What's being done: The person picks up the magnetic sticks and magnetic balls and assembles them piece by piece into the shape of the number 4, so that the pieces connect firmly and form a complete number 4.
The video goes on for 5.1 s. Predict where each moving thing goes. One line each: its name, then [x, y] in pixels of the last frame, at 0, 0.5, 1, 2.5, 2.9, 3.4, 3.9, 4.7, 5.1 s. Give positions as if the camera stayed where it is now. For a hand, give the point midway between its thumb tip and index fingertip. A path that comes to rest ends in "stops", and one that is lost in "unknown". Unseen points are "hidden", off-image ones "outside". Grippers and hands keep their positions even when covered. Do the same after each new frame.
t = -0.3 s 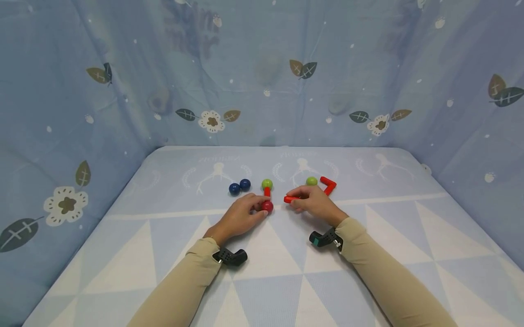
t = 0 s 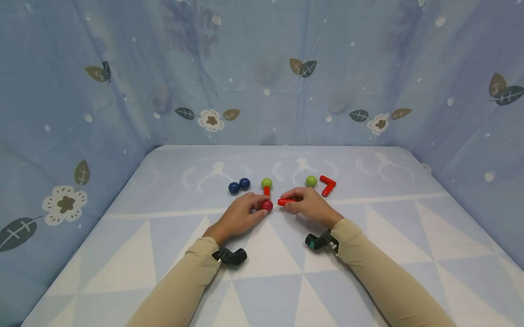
right hand: [281, 204] [276, 207] [276, 208] [278, 207] [280, 206] [292, 191] [306, 176] [313, 177] [311, 182]

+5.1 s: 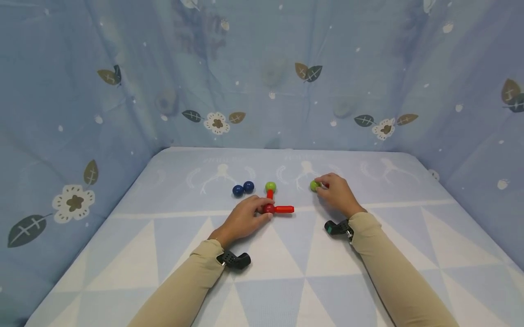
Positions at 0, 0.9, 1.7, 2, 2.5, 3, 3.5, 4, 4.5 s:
green magnetic ball: [314, 185] [316, 188] [317, 190] [317, 201] [310, 207] [306, 209] stops
right hand: [315, 185] [310, 191] [311, 189] [313, 199] [306, 206] [301, 208] stops

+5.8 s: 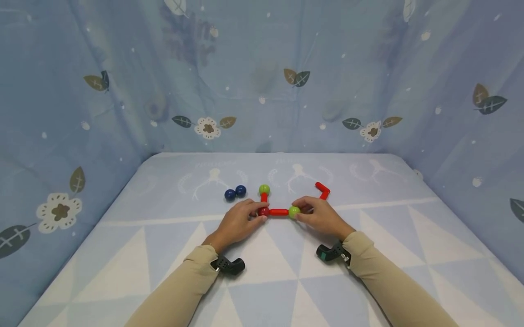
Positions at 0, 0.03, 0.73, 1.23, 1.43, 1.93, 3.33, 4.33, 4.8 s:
right hand: [291, 211] [291, 211] [321, 192] [324, 193] [323, 194] [321, 195] [323, 198] [318, 195] [313, 194]

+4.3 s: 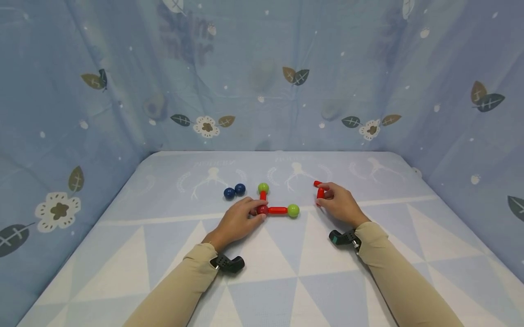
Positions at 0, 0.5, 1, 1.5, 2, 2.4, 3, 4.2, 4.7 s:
red magnetic stick: [320, 196] [315, 196] [312, 196] [305, 197] [301, 196] [297, 196] [294, 195] stops
right hand: [316, 194] [312, 192] [308, 193] [301, 194] [298, 194] [294, 192] [291, 192] [288, 200] [289, 201]

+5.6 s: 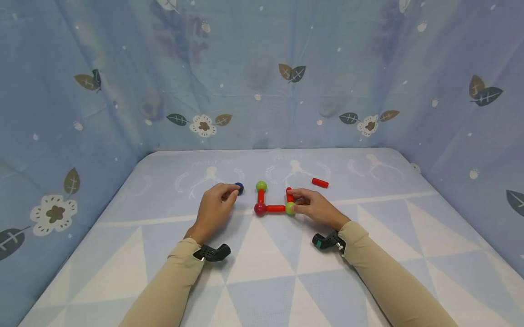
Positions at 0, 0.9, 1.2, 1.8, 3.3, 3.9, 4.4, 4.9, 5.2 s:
dark blue magnetic ball: hidden [227, 192] [227, 193] [226, 196] [276, 180] [283, 179] [284, 182] stops
left hand: [235, 191] [226, 190] [226, 192] [227, 196] [279, 177] [285, 177] [286, 180] stops

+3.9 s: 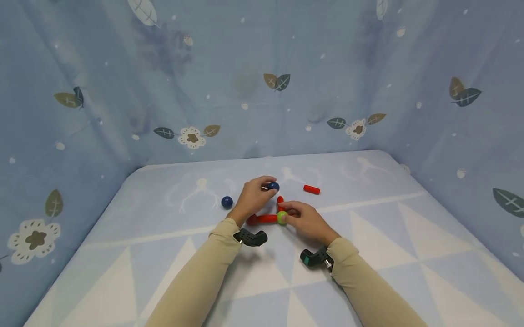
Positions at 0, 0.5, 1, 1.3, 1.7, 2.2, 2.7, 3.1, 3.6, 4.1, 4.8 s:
left hand: [274, 185] [276, 188] [277, 189] [277, 190] [277, 191] [276, 193] [266, 194] [256, 199] [248, 210] [252, 217] [249, 220]
right hand: [277, 212] [278, 212] [277, 213] [277, 213] [277, 213] [277, 213] [279, 212] [279, 212] [279, 212] [280, 211] [298, 200]

